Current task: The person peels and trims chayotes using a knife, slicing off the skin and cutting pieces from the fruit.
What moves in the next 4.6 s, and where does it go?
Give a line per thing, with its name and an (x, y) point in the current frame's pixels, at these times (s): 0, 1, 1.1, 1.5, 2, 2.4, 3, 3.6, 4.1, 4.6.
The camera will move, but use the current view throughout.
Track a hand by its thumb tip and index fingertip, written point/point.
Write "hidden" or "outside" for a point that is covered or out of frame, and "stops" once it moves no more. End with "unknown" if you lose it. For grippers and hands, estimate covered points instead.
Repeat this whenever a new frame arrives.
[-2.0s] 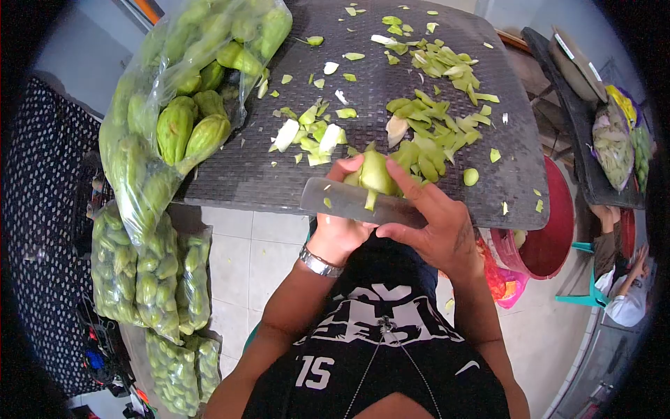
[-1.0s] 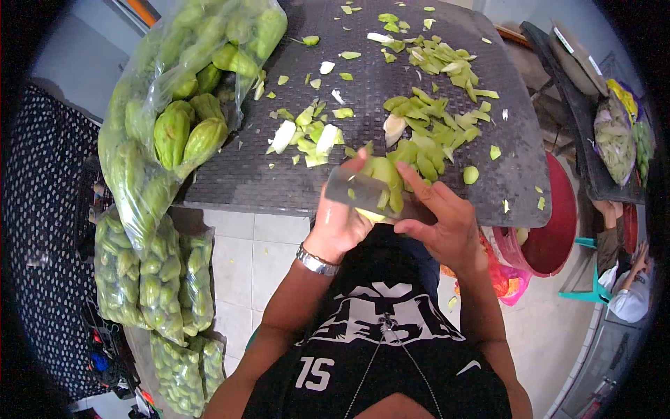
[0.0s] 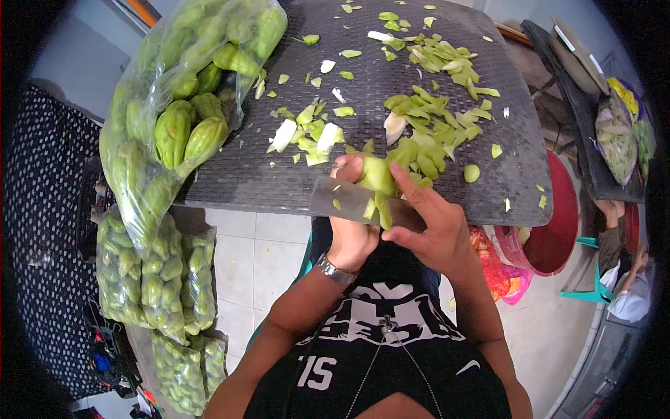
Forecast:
peeled green chayote: (375, 180) (374, 197) (378, 193) (357, 169) (363, 170) (366, 194) (357, 169) (357, 182) (363, 172) (353, 189)
wide-bladed kitchen knife: (362, 205) (373, 156) (380, 146) (382, 111) (341, 194) (357, 167) (403, 125) (394, 133) (341, 188) (356, 180)
left hand: (346, 165)/(362, 157) (352, 165)/(368, 162) (351, 158)/(372, 160) (327, 138)/(358, 144) (333, 145)/(360, 150) (349, 160)/(370, 164) (322, 138)/(355, 141) (336, 147)/(364, 151) (333, 157)/(350, 153) (323, 163)/(343, 155)
right hand: (383, 236)/(395, 165) (393, 198)/(394, 147) (412, 176)/(399, 154) (410, 153)/(418, 119) (372, 224)/(380, 156) (390, 207)/(393, 151) (433, 144)/(436, 167) (427, 143)/(439, 177) (355, 218)/(398, 204) (377, 203)/(415, 201)

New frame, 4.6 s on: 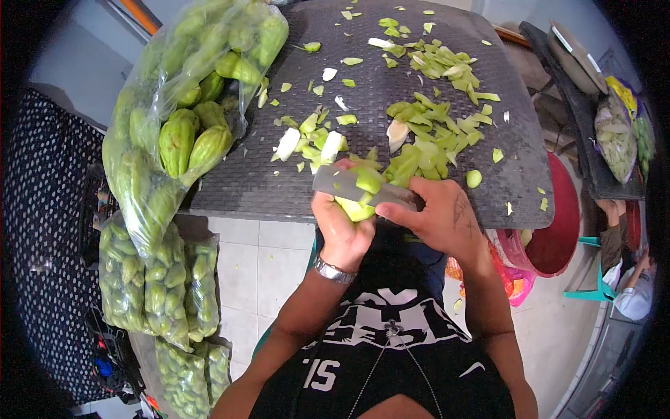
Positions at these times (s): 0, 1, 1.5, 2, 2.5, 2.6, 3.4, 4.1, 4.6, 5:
peeled green chayote: (358, 197) (344, 187) (383, 207) (359, 177) (375, 182) (373, 183) (377, 180) (374, 176) (364, 191) (377, 179)
wide-bladed kitchen knife: (361, 189) (405, 134) (406, 151) (411, 147) (355, 210) (356, 209) (361, 192) (363, 195) (405, 156) (366, 192)
left hand: (327, 171)/(348, 164) (314, 161)/(354, 163) (375, 186)/(399, 159) (339, 148)/(369, 148) (348, 177)/(371, 158) (344, 183)/(367, 162) (348, 160)/(373, 160) (349, 155)/(375, 157) (342, 159)/(369, 161) (352, 160)/(378, 158)
right hand: (382, 211)/(418, 208) (423, 164)/(445, 181) (445, 200)/(449, 168) (425, 200)/(441, 171) (374, 243)/(403, 160) (374, 239)/(401, 162) (381, 222)/(412, 198) (382, 234)/(412, 199) (424, 187)/(450, 196) (388, 226)/(415, 198)

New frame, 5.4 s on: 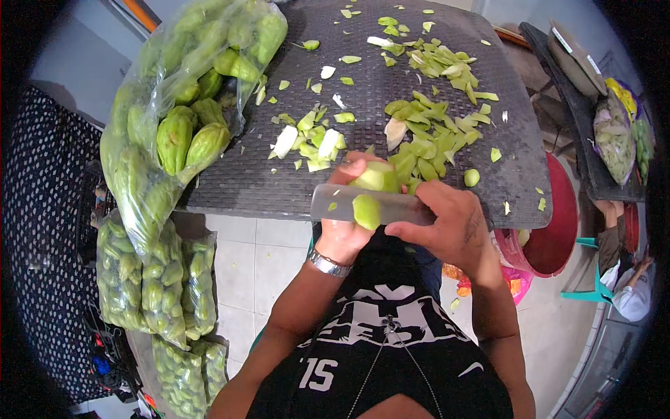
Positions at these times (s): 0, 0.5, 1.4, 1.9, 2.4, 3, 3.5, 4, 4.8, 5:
peeled green chayote: (376, 180) (366, 179) (370, 182) (377, 168) (381, 168) (372, 184) (377, 173) (368, 175) (362, 190) (362, 191)
wide-bladed kitchen knife: (366, 205) (399, 166) (407, 164) (365, 191) (372, 190) (403, 147) (365, 190) (403, 160) (368, 180) (372, 181)
left hand: (351, 160)/(373, 159) (346, 147)/(370, 149) (350, 151)/(371, 154) (347, 149)/(372, 152) (352, 143)/(383, 150) (351, 151)/(385, 160) (349, 157)/(373, 153) (334, 143)/(366, 148) (335, 153)/(365, 153) (333, 157)/(366, 157)
right hand: (391, 226)/(423, 205) (421, 200)/(446, 208) (426, 190)/(451, 201) (384, 221)/(421, 202) (390, 221)/(421, 200) (422, 178)/(449, 184) (383, 218)/(419, 201) (424, 189)/(447, 201) (389, 207)/(419, 202) (395, 205)/(423, 202)

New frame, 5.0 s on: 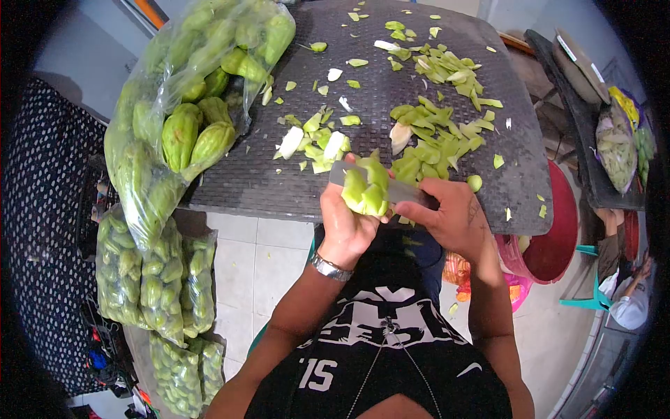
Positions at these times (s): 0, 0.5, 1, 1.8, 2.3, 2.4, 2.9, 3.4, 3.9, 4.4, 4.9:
peeled green chayote: (366, 194) (364, 172) (376, 174) (367, 175) (376, 178) (374, 179) (369, 174) (372, 175) (365, 172) (378, 188) (361, 178)
wide-bladed kitchen knife: (377, 184) (378, 168) (359, 196) (413, 154) (355, 205) (353, 210) (397, 163) (359, 199) (418, 145) (369, 218) (412, 150)
left hand: (339, 159)/(371, 160) (336, 147)/(367, 148) (352, 151)/(375, 156) (341, 142)/(374, 149) (355, 147)/(383, 161) (355, 147)/(383, 158) (337, 137)/(369, 141) (347, 152)/(365, 152) (369, 162)/(373, 150) (383, 180)/(394, 170) (341, 146)/(374, 161)
right hand: (399, 208)/(426, 206) (406, 198)/(434, 206) (381, 226)/(417, 202) (432, 189)/(458, 203) (377, 237)/(412, 208) (378, 236)/(413, 211) (419, 196)/(444, 208) (379, 225)/(418, 207) (441, 177)/(456, 194) (393, 240)/(427, 211) (432, 183)/(454, 195)

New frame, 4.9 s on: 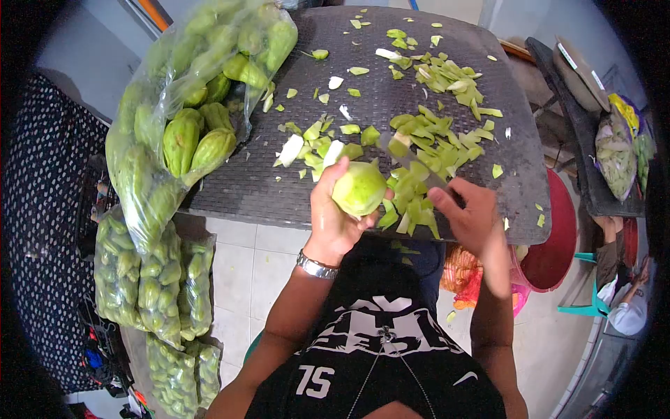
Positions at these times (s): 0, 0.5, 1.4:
peeled green chayote: (359, 189) (370, 179) (367, 183)
wide-bladed kitchen knife: (410, 160) (352, 201) (390, 175)
right hand: (429, 194)/(452, 206) (371, 233)/(406, 206) (410, 206)/(437, 209)

